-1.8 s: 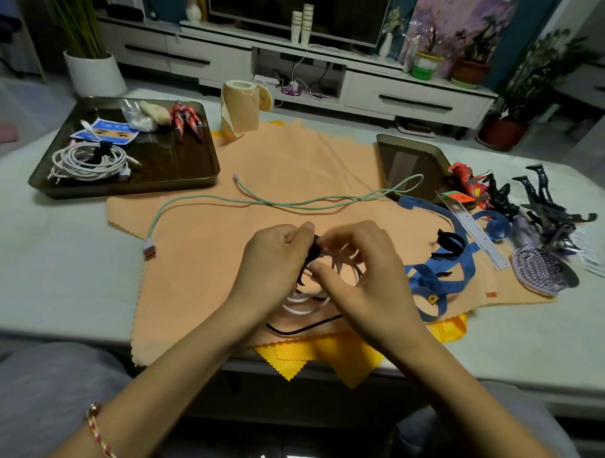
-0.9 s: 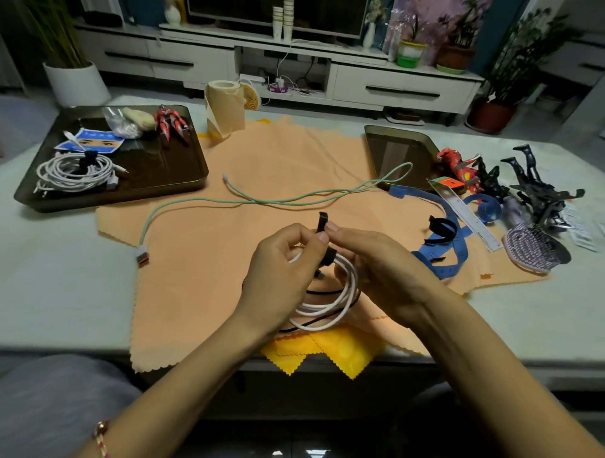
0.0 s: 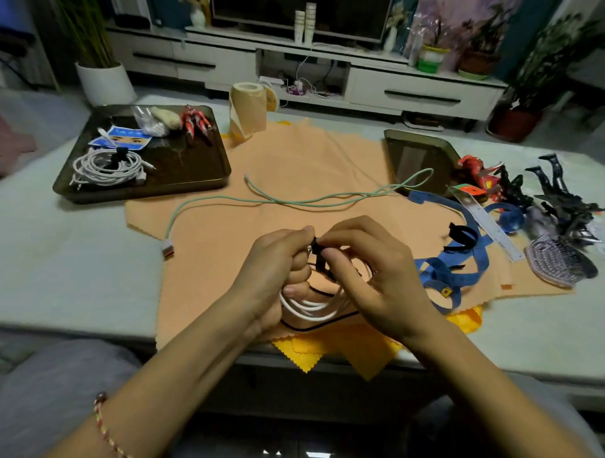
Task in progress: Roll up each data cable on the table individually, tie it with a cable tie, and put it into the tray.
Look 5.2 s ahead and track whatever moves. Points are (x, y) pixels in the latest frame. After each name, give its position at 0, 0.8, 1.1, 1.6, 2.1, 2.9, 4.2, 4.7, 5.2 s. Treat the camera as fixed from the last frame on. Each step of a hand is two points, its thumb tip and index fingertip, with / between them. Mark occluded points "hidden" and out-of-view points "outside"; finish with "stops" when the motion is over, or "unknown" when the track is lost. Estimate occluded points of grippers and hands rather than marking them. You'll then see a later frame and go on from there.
white data cable: (317, 295) (236, 271) (166, 240) (125, 155) (118, 170) (128, 170) stops
black data cable: (317, 326) (317, 326) (317, 326) (317, 326) (317, 326) (317, 326) (309, 264) (305, 248) (296, 232)
black cable tie: (319, 253) (243, 226) (170, 200) (126, 125) (130, 147) hidden hidden hidden hidden
left hand: (311, 226)/(303, 244) (232, 206)/(230, 209) (159, 185)/(155, 180) (47, 150)/(68, 148) (69, 173)/(70, 166) (180, 193)/(197, 194) (293, 216)/(293, 229) (291, 235)/(300, 204) (255, 182)/(268, 201)
right hand: (328, 248)/(319, 239) (241, 235)/(233, 214) (165, 202)/(158, 185) (130, 117)/(126, 122) (124, 150)/(142, 134) (259, 214)/(244, 171) (299, 257)/(302, 261) (293, 238)/(299, 244) (265, 256)/(270, 267)

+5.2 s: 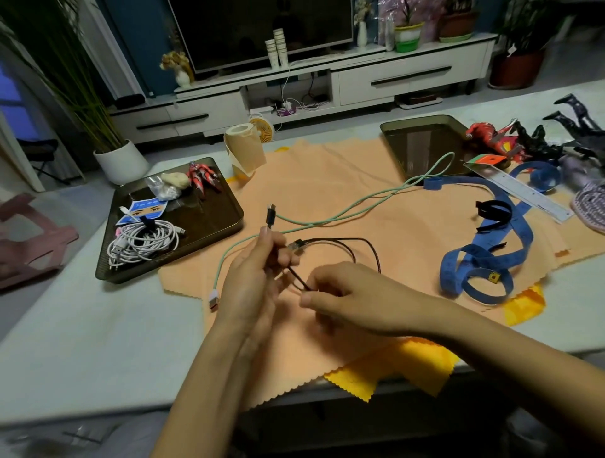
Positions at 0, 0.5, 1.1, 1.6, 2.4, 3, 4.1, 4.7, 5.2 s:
black data cable: (317, 260) (308, 263) (271, 285) (320, 254) (283, 267) (303, 296) (282, 286) (310, 312) (315, 289)
left hand: (264, 224)/(281, 239) (291, 242)/(297, 254) (213, 233)/(209, 231) (306, 260)/(322, 270) (228, 222)/(235, 230) (279, 231)/(291, 250) (239, 223)/(245, 227) (303, 251)/(303, 271) (282, 256)/(311, 261)
right hand: (293, 294)/(301, 302) (315, 229)/(326, 240) (277, 292)/(271, 290) (304, 235)/(338, 253) (284, 276)/(289, 273) (312, 242)/(298, 247) (316, 280)/(325, 303) (295, 230)/(300, 281) (323, 232)/(311, 243)

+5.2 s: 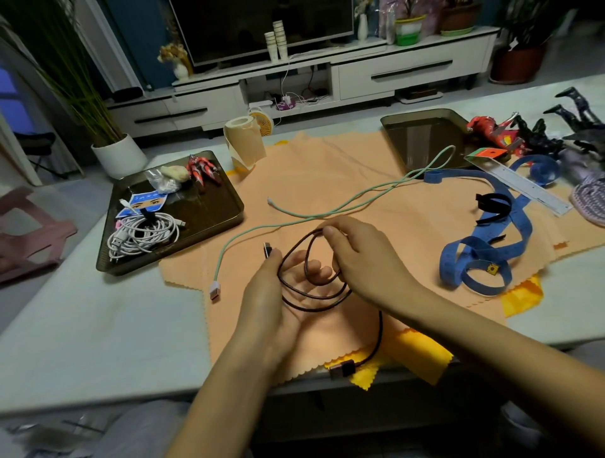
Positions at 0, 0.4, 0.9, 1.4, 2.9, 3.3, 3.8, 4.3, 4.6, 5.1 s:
black data cable: (317, 279) (318, 274) (315, 274) (270, 287) (323, 295) (321, 303) (354, 291) (365, 263) (357, 266) (334, 246)
left hand: (283, 247)/(312, 251) (284, 255)/(319, 257) (273, 231)/(279, 248) (271, 241)/(272, 254) (302, 240)/(318, 267) (288, 237)/(319, 251) (330, 225)/(349, 232) (333, 227)/(359, 245) (317, 232)/(343, 248) (292, 225)/(317, 234)
right hand: (325, 223)/(312, 234) (317, 230)/(312, 238) (306, 242)/(307, 252) (348, 275)/(367, 289) (316, 236)/(309, 249) (312, 241)/(309, 255) (334, 225)/(348, 253) (372, 200)/(369, 229) (358, 216)/(352, 219) (369, 207)/(342, 229)

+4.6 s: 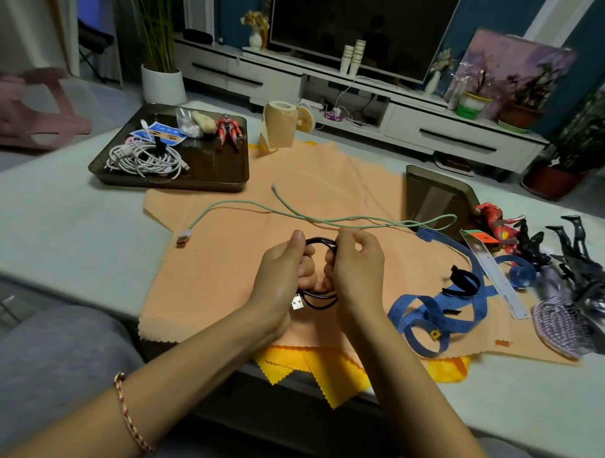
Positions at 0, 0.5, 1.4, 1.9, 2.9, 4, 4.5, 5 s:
black data cable: (319, 274) (307, 246) (337, 290) (355, 298) (350, 303) (316, 297) (329, 308) (336, 314)
black cable tie: (451, 312) (451, 312) (451, 312) (451, 312) (447, 288) (319, 260) (332, 279) (340, 288)
left hand: (299, 227)/(314, 251) (280, 210)/(297, 229) (332, 240)/(333, 273) (348, 253)/(356, 279) (344, 259)/(347, 286) (318, 248)/(313, 275) (331, 256)/(322, 293) (340, 262)/(323, 304)
right hand: (342, 231)/(335, 231) (354, 227)/(321, 235) (355, 224)/(340, 261) (382, 238)/(367, 273) (455, 275)/(452, 271) (313, 289)/(317, 283) (325, 292)/(332, 265) (332, 282)/(318, 278)

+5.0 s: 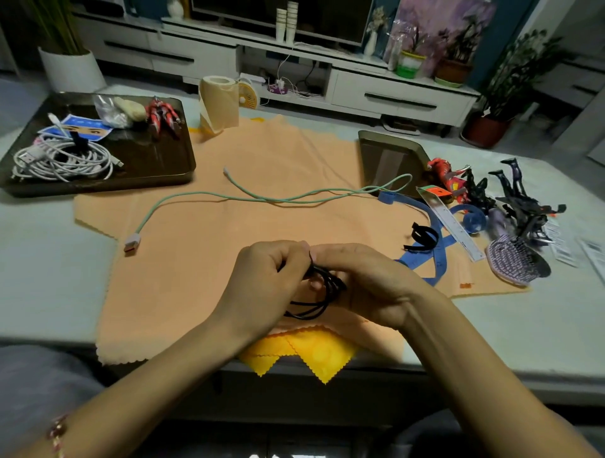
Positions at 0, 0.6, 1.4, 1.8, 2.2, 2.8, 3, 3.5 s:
black data cable: (312, 293) (314, 284) (301, 286) (293, 289) (289, 278) (180, 252) (101, 200) (40, 145)
black cable tie: (312, 267) (311, 243) (292, 252) (291, 253) (292, 242) (197, 221) (115, 168) hidden
left hand: (307, 240)/(297, 286) (294, 234)/(293, 281) (281, 232)/(288, 275) (281, 231)/(275, 270) (286, 223)/(302, 242) (171, 202)/(203, 215) (63, 166)/(99, 172) outside
right hand: (303, 262)/(288, 260) (309, 228)/(306, 231) (295, 262)/(288, 255) (303, 257)/(300, 248) (284, 247)/(290, 227) (212, 226)/(198, 220) (144, 173)/(126, 169) (76, 145)/(80, 125)

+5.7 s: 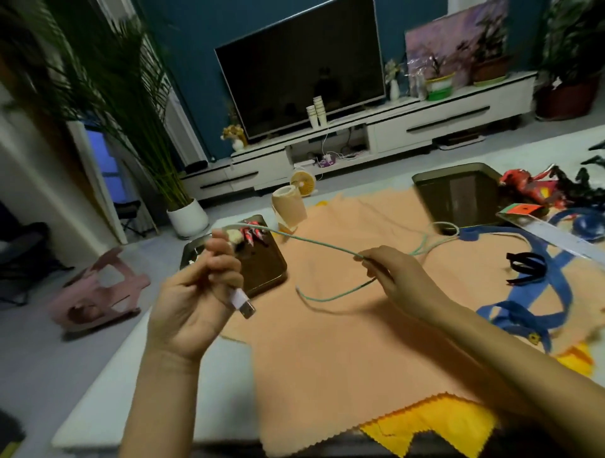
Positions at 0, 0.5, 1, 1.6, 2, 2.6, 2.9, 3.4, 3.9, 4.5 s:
green data cable: (340, 253) (312, 270) (334, 276) (327, 287) (301, 232) (317, 298) (320, 294) (260, 244) (279, 334) (308, 318)
right hand: (364, 262)/(356, 256) (356, 278)/(331, 265) (346, 254)/(344, 253) (364, 248)/(358, 250) (357, 260)/(355, 256) (310, 278)/(316, 277) (344, 267)/(343, 276) (339, 253)/(331, 263) (289, 310)/(282, 304) (344, 251)/(339, 264)

